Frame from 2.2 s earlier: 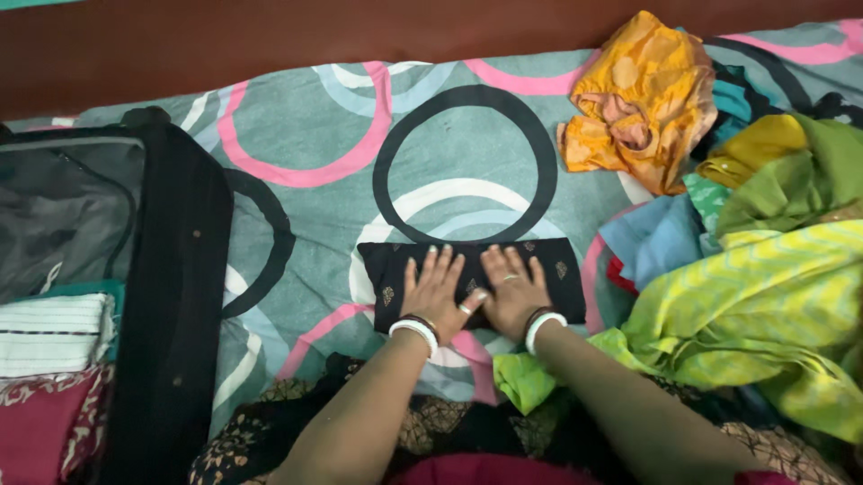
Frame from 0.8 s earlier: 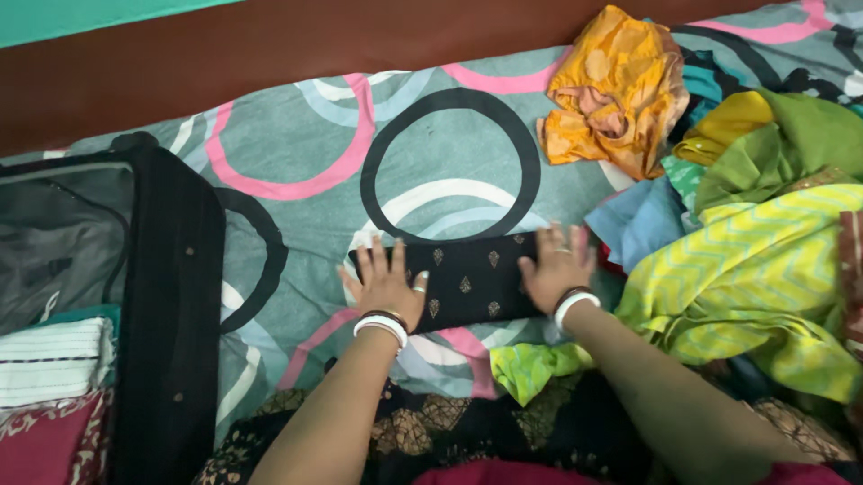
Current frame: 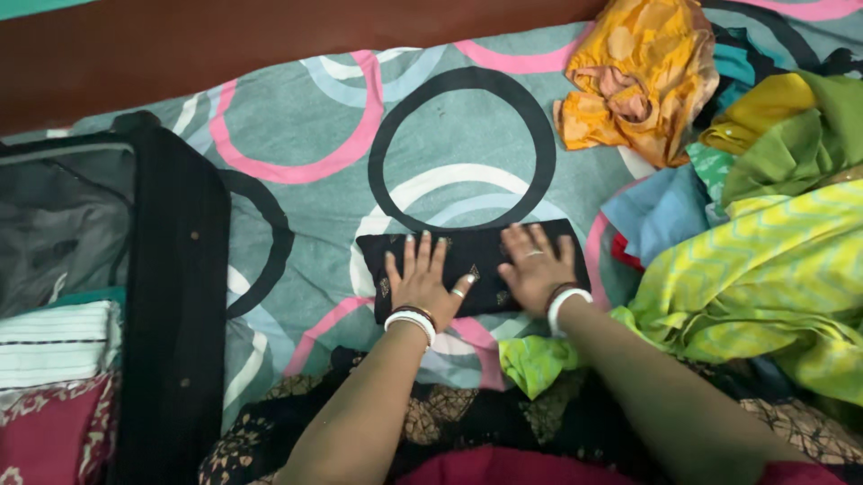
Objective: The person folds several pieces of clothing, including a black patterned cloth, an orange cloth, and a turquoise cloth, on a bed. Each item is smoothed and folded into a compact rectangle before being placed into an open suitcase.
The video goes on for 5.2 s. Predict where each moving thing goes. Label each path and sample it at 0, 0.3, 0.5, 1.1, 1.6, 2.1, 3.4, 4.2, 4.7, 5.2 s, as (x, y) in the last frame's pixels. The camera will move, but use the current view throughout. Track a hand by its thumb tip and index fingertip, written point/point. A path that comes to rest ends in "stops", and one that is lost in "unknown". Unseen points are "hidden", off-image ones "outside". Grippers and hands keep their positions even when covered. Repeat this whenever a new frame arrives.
left hand: (467, 279)/(439, 238) (444, 269)/(411, 237) (492, 295)/(468, 256) (445, 280)/(406, 245) (494, 300)/(473, 254) (468, 288)/(436, 246) (474, 290)/(442, 243) (423, 265)/(382, 233) (487, 299)/(461, 254) (417, 258)/(375, 225)
right hand: (504, 269)/(510, 231) (508, 276)/(527, 234) (473, 310)/(473, 264) (503, 279)/(529, 233) (474, 310)/(472, 262) (516, 280)/(540, 234) (489, 277)/(509, 234) (533, 252)/(567, 218) (476, 295)/(486, 247) (532, 249)/(561, 216)

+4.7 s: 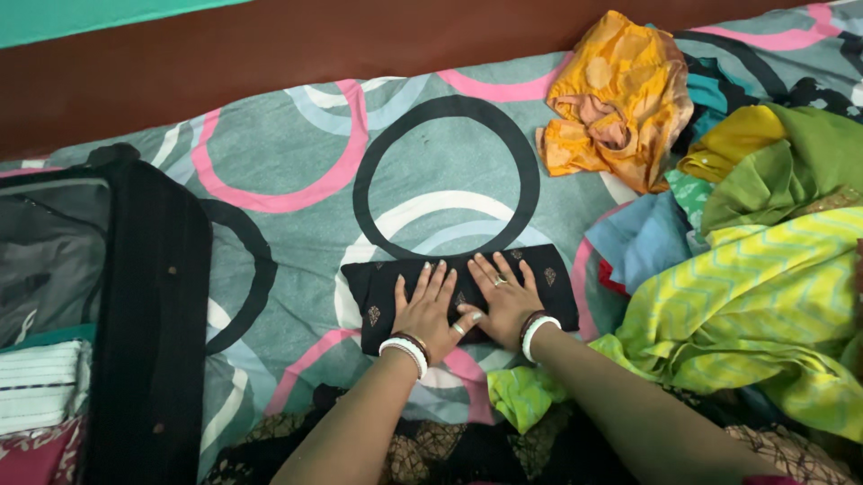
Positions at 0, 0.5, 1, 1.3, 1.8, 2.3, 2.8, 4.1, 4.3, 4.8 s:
black patterned cloth: (461, 295) (460, 290) (463, 291) (459, 291) (465, 286) (466, 294) (466, 289) (470, 285) (486, 321) (485, 325)
left hand: (475, 315)/(449, 270) (404, 275)/(362, 243) (480, 309)/(452, 263) (425, 286)/(387, 251) (485, 304)/(464, 258) (439, 292)/(406, 254) (483, 305)/(458, 260) (380, 288)/(349, 255) (383, 308)/(332, 269) (430, 372)/(411, 336)
right hand: (465, 311)/(474, 262) (520, 263)/(547, 229) (463, 310)/(473, 260) (507, 274)/(532, 235) (460, 313)/(463, 266) (505, 283)/(529, 241) (465, 316)/(461, 269) (553, 260)/(575, 224) (570, 264)/(618, 218) (547, 299)/(562, 261)

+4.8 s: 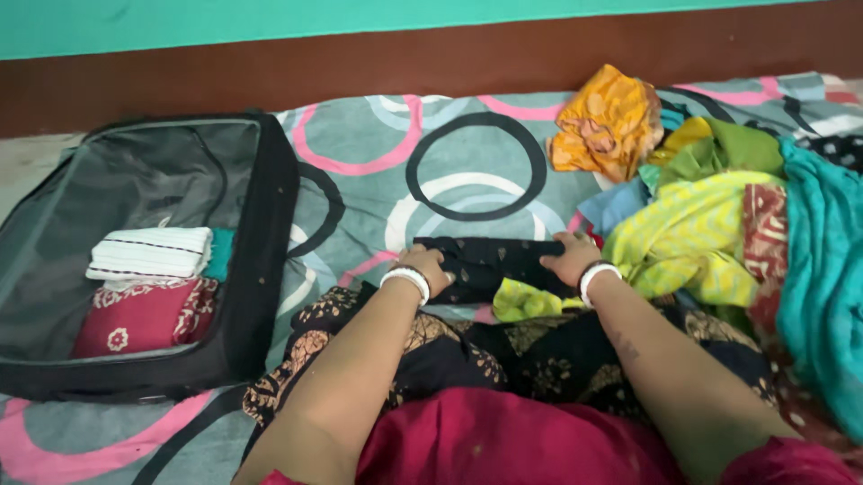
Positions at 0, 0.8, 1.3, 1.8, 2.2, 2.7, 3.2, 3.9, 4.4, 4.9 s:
black patterned cloth: (494, 267) (482, 261) (480, 263) (487, 265) (485, 255) (489, 261) (503, 271) (496, 241) (501, 250) (517, 245)
left hand: (452, 278)/(440, 258) (422, 247)/(420, 229) (413, 238)/(417, 235) (409, 269)/(416, 264) (451, 278)/(457, 243) (459, 283)/(469, 258) (461, 255)/(473, 239) (479, 269)/(482, 245) (491, 287)/(477, 255) (491, 218)/(481, 214)
right hand: (543, 261)/(556, 236) (525, 284)/(522, 255) (532, 271)/(531, 261) (561, 270)/(558, 265) (517, 267)/(511, 240) (492, 308)/(495, 264) (505, 276)/(491, 252) (514, 222)/(506, 217) (520, 245)/(535, 217) (561, 191)/(532, 206)

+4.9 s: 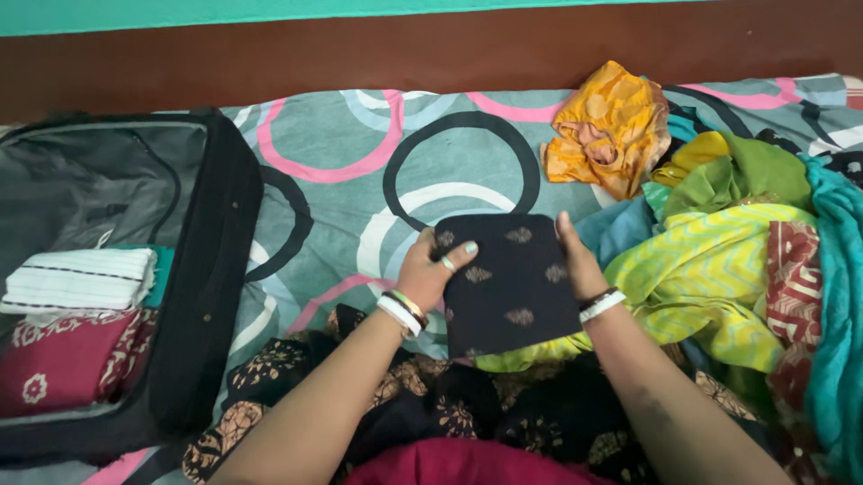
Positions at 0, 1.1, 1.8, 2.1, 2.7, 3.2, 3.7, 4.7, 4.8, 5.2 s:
black patterned cloth: (507, 284) (472, 278) (254, 195) (140, 189) (161, 199) (149, 202) (128, 224) stops
left hand: (476, 256)/(465, 245) (480, 302)/(441, 266) (278, 221)/(216, 211) (148, 208)/(111, 228) (196, 226)/(159, 239) (194, 225)/(140, 205) (216, 248)/(176, 229) (462, 333)/(448, 302) (460, 340)/(445, 304) (459, 345)/(446, 304)
right hand: (559, 218)/(524, 231) (471, 309)/(474, 267) (322, 267)/(276, 213) (211, 247)/(141, 198) (238, 252)/(200, 223) (245, 246)/(204, 221) (229, 255)/(236, 239) (501, 276)/(508, 258) (512, 260)/(521, 244) (561, 240)/(597, 224)

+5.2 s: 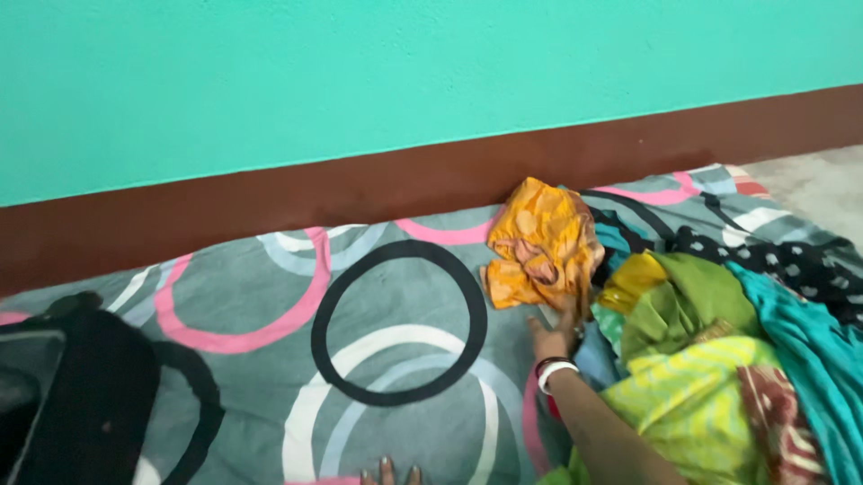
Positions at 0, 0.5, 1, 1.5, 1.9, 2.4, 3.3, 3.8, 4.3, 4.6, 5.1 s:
orange patterned blouse: (543, 249) (532, 254) outside outside outside outside hidden hidden hidden outside outside
left hand: (436, 483)/(415, 424) outside/(420, 425) (424, 459)/(421, 439) (333, 447)/(332, 421) (225, 397)/(216, 369) (178, 461)/(210, 400) outside/(79, 466) (126, 435)/(162, 392) (194, 405)/(227, 356) (297, 254)/(286, 260) (409, 285)/(405, 245)
right hand: (533, 320)/(567, 299) (489, 322)/(501, 310) (428, 426)/(418, 424) (440, 410)/(453, 378) (522, 385)/(536, 372) (625, 358)/(625, 315) (800, 334)/(807, 289) outside (703, 285)/(669, 259) (540, 224)/(545, 221) (436, 339)/(401, 264)

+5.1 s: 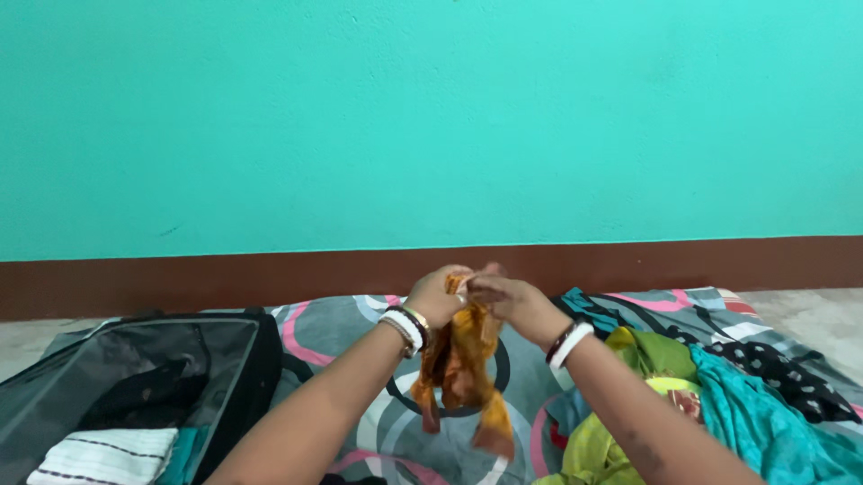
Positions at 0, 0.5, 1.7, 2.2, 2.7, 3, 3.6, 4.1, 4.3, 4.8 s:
orange patterned blouse: (462, 357) (449, 380) (453, 395) (456, 401) (453, 400) (466, 406) (459, 396) (463, 406) (464, 406) (468, 380)
left hand: (468, 294)/(467, 274) (426, 308)/(439, 297) (420, 418)/(416, 419) (411, 362)/(409, 372) (422, 355)/(421, 342) (458, 404)/(466, 372) (414, 371)/(436, 352) (410, 436)/(442, 419) (408, 441)/(436, 429) (424, 384)/(428, 385)
right hand: (482, 311)/(468, 276) (510, 333)/(517, 318) (497, 440)/(489, 435) (449, 422)/(453, 384) (456, 400)/(460, 382) (494, 369)/(484, 366) (488, 372)/(481, 349) (498, 439)/(469, 403) (498, 448)/(469, 418) (505, 398)/(498, 398)

